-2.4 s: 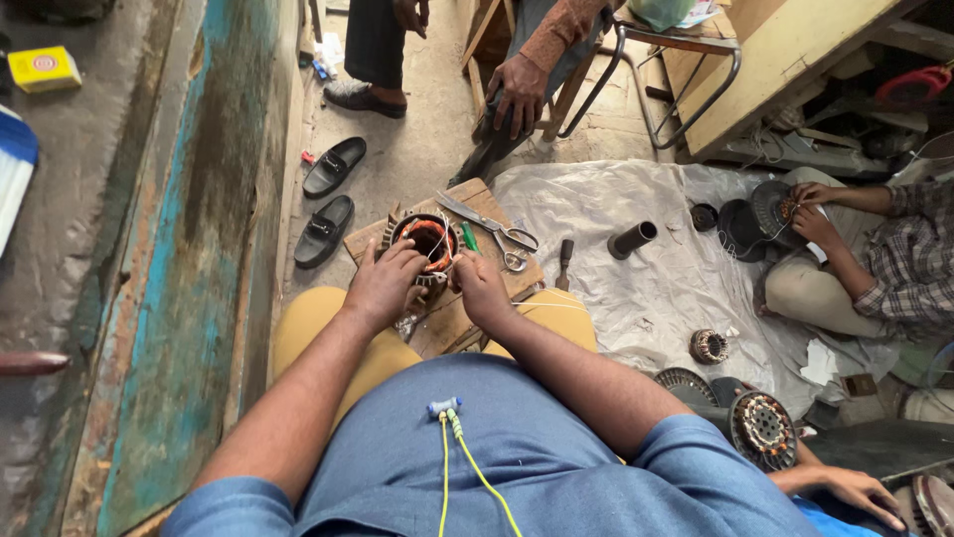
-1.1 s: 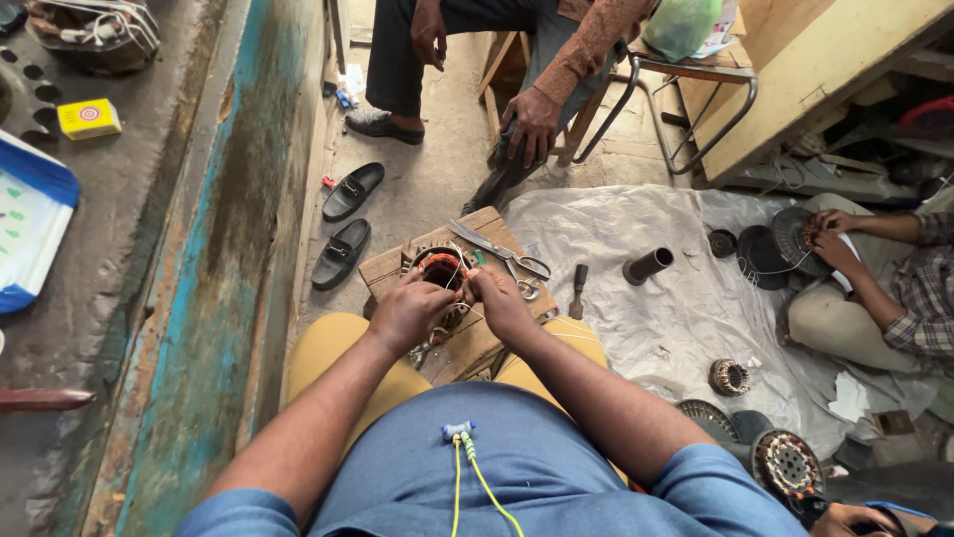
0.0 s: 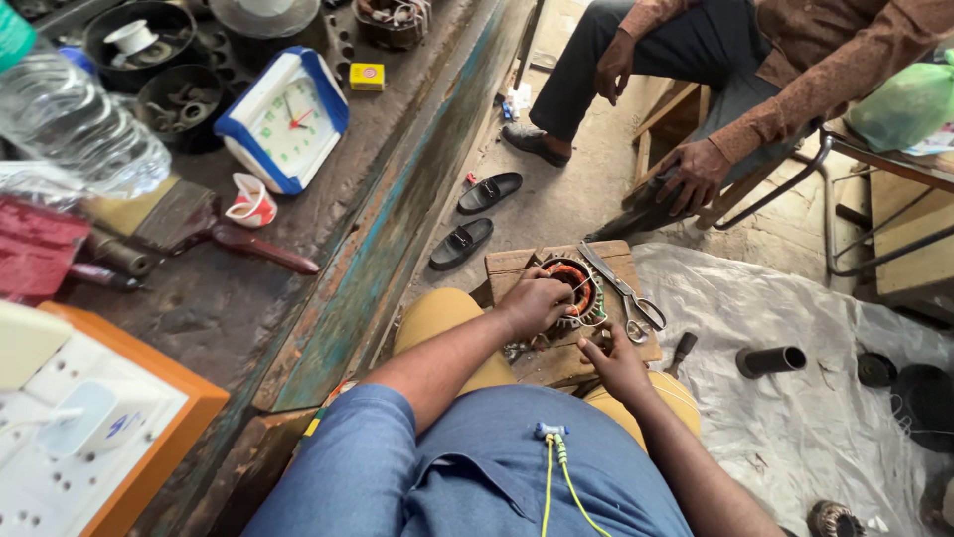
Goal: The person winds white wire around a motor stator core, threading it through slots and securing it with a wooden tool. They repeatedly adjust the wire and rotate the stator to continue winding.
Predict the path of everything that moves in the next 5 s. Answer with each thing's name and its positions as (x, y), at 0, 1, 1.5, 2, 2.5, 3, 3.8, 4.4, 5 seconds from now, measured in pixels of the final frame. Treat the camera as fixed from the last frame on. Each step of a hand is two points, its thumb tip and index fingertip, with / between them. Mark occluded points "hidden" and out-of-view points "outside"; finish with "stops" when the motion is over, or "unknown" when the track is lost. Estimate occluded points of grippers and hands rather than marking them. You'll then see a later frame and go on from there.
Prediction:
white lacing string: (584, 316) (578, 326) (572, 334) (595, 344) (630, 350) (582, 320) (575, 274) (568, 283) (574, 314)
left hand: (570, 309)/(567, 304) (566, 307)/(562, 301) (569, 310)/(564, 306) (604, 262)/(600, 267) (595, 236)/(594, 241) (612, 244)/(609, 248) (572, 243)/(562, 239) (543, 323)/(556, 306) (537, 330)/(562, 307)
right hand: (581, 343)/(593, 326) (577, 356)/(583, 336) (568, 357)/(566, 362) (631, 387)/(629, 387) (746, 426)/(749, 422) (614, 345)/(616, 322) (565, 304)/(577, 302) (563, 299)/(570, 294) (602, 306)/(613, 300)

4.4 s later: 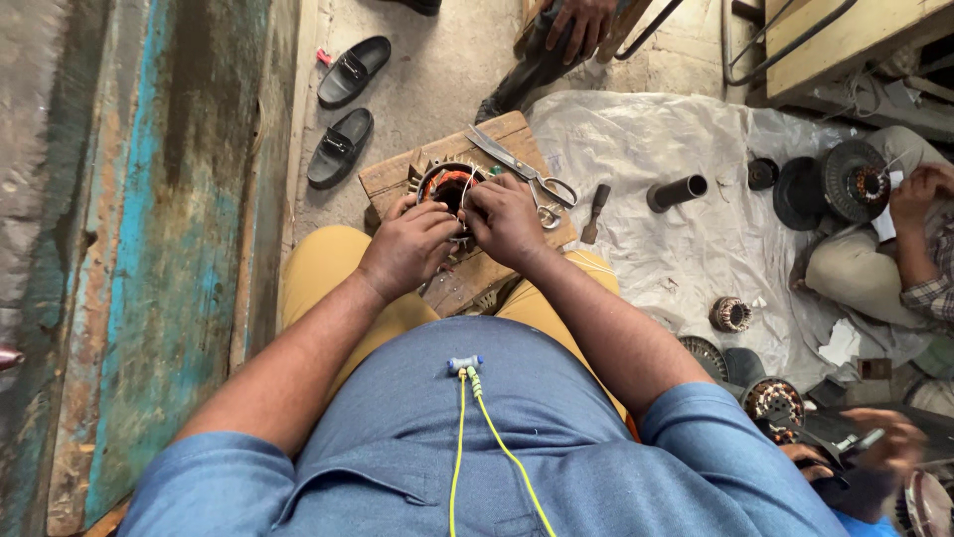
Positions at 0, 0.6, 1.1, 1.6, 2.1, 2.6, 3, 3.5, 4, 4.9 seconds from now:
finned motor stator with copper windings: (450, 201) (457, 208) (453, 213) (453, 211) (452, 212) (453, 203) (457, 205) (451, 204) (464, 212) (473, 212)
white lacing string: (467, 194) (484, 226) (482, 240) (659, 257) (531, 252) (496, 242) (487, 254) (496, 221) (548, 257) (549, 266)
left hand: (449, 248)/(459, 226) (446, 256)/(467, 224) (445, 256)/(458, 222) (447, 252)/(458, 220) (450, 251)/(461, 220) (450, 249)/(462, 218) (475, 262)/(464, 214) (486, 249)/(462, 218) (464, 262)/(464, 229) (477, 257)/(458, 236)
right hand: (466, 214)/(472, 206) (513, 209)/(525, 196) (510, 264)/(498, 262) (945, 366)/(942, 327) (577, 254)/(591, 209) (494, 256)/(507, 237) (514, 285)/(504, 274) (504, 198)/(496, 201) (482, 236)/(471, 242) (490, 229)/(480, 234)

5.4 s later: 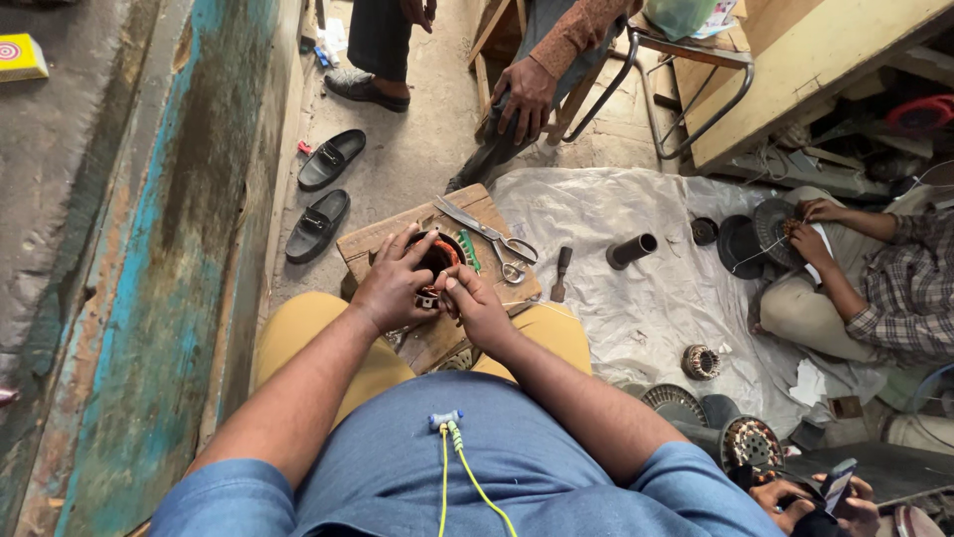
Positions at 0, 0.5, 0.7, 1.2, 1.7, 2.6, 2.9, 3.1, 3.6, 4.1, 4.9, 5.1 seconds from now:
white lacing string: (514, 306) (507, 298) (509, 295) (505, 292) (515, 299) (423, 310) (379, 312) (397, 321) (320, 375) (306, 380) (316, 373) (385, 348)
left hand: (439, 307)/(428, 288) (441, 306)/(425, 285) (440, 307)/(425, 284) (441, 304)/(428, 281) (439, 308)/(419, 285) (411, 345)/(384, 337) (208, 355)/(220, 397) (230, 380)/(235, 406) (269, 416)/(250, 384) (429, 430)/(439, 355) (450, 359)/(459, 321) (371, 326)/(373, 318)
right hand: (448, 281)/(440, 287) (442, 283)/(435, 292) (444, 284)/(437, 292) (444, 281)/(437, 289) (446, 295)/(437, 300) (472, 313)/(465, 312) (567, 261)/(555, 254) (647, 227)/(636, 222) (625, 258)/(618, 248) (437, 420)/(426, 405) (458, 375)/(455, 362) (494, 357)/(494, 346)

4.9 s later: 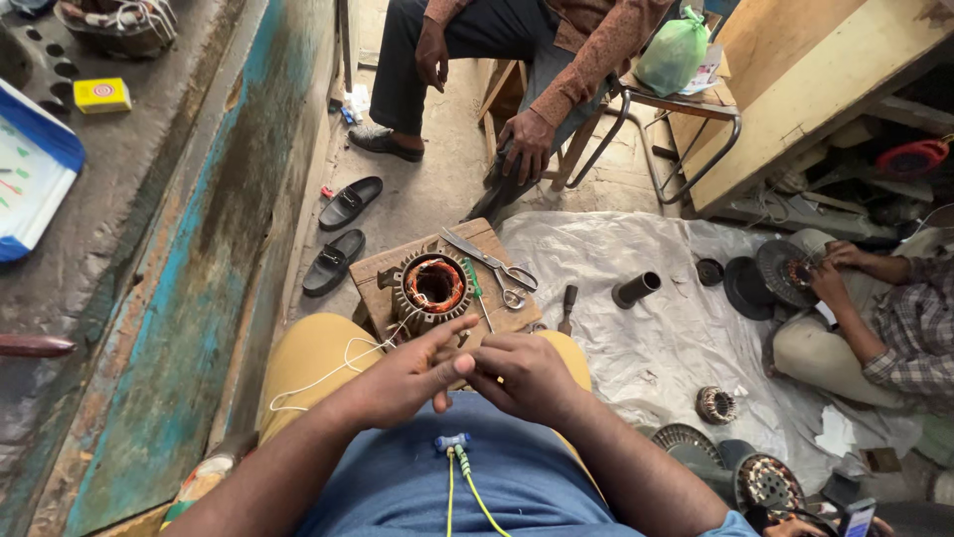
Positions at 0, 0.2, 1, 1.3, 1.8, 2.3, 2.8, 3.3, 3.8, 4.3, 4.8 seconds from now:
white lacing string: (340, 370) (401, 351) (368, 343) (340, 353) (372, 326) (356, 344) (365, 341) (414, 325) (385, 324) (335, 348) (371, 334)
left hand: (461, 362)/(469, 330) (389, 334)/(392, 328) (326, 320)/(325, 312) (438, 377)/(443, 364) (417, 379)/(436, 321) (450, 377)/(460, 344) (284, 328)/(280, 330) (387, 326)/(380, 319) (339, 302)/(335, 296) (483, 382)/(497, 355) (321, 314)/(315, 305)
right hand: (468, 375)/(465, 362) (500, 357)/(500, 347) (533, 342)/(532, 335) (465, 382)/(462, 371) (488, 362)/(486, 354) (462, 378)/(460, 368) (527, 346)/(529, 343) (618, 293)/(623, 293) (638, 294)/(644, 296) (489, 375)/(491, 361) (572, 349)/(574, 342)

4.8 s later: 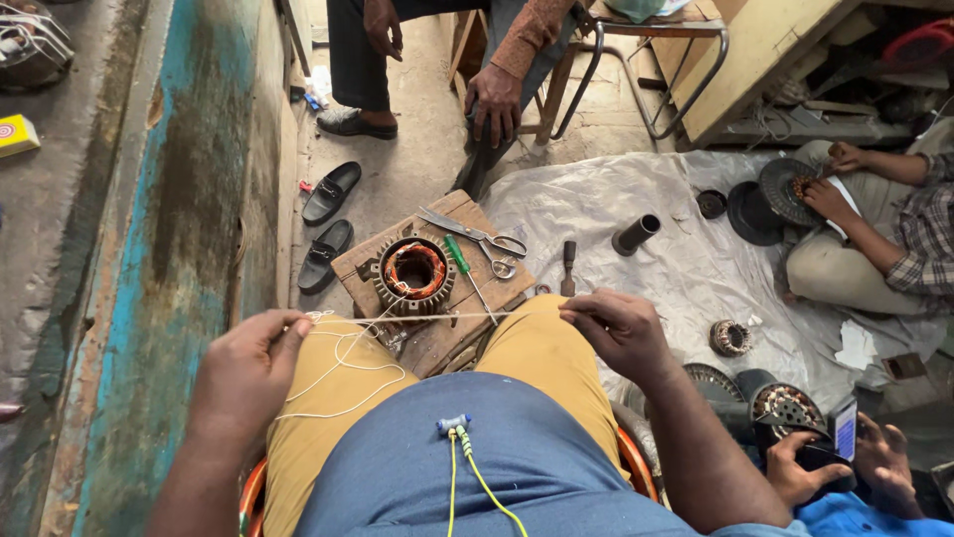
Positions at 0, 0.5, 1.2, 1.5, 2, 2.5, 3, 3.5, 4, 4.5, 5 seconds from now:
white lacing string: (358, 336) (351, 353) (315, 364) (309, 360) (301, 365) (283, 370) (298, 373) (300, 370) (287, 371) (438, 405) (436, 403)
left hand: (303, 324)/(297, 315) (325, 348)/(318, 298) (444, 371)/(441, 371) (434, 371)/(433, 376) (420, 383)/(424, 390) (406, 356)/(411, 365) (438, 384)/(432, 380) (436, 413)/(452, 393) (446, 359)/(448, 344) (433, 349)/(420, 344) (436, 337)/(415, 350)
right hand: (568, 317)/(570, 309) (512, 351)/(519, 347) (468, 371)/(472, 364) (483, 344)/(490, 340) (531, 298)/(540, 300) (824, 216)/(785, 250) (475, 370)/(456, 348) (523, 301)/(512, 296) (477, 382)/(459, 381) (480, 375)/(480, 372) (472, 377)/(473, 373)

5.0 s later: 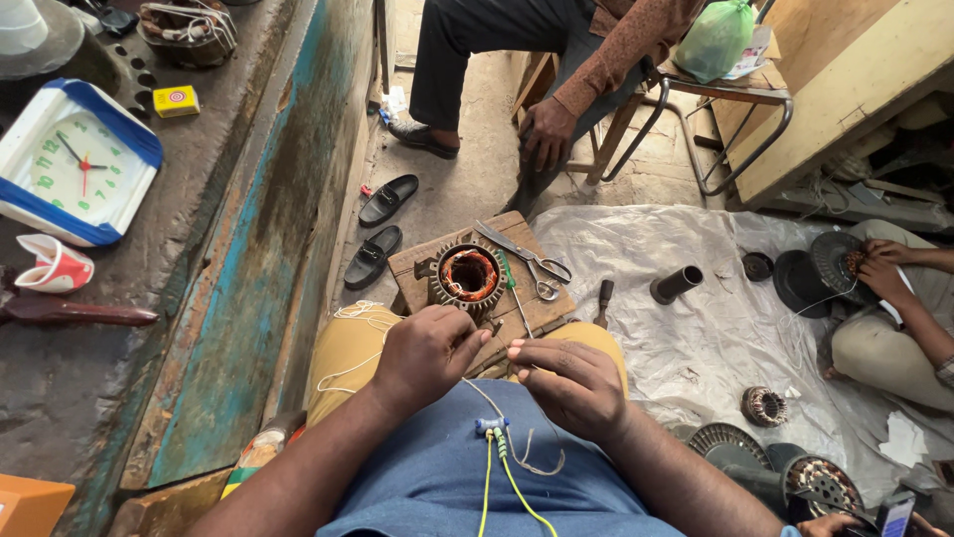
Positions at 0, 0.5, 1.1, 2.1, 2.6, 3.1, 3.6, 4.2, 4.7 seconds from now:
white lacing string: (480, 392) (466, 375) (449, 350) (451, 345) (443, 340) (441, 341) (441, 338) (441, 341) (465, 350)
left hand: (487, 333)/(464, 343) (480, 308)/(473, 308) (467, 322)/(463, 231) (467, 324)/(483, 241) (467, 284)/(444, 224) (464, 274)/(463, 242) (466, 274)/(459, 253) (461, 267)/(455, 246) (463, 284)/(450, 237)
right hand: (519, 373)/(522, 369) (537, 334)/(546, 335) (557, 307)/(567, 306) (517, 298)/(521, 291) (526, 315)/(530, 309) (521, 326)/(523, 319) (521, 330)/(523, 321) (520, 336)/(522, 329) (519, 325)/(523, 324)

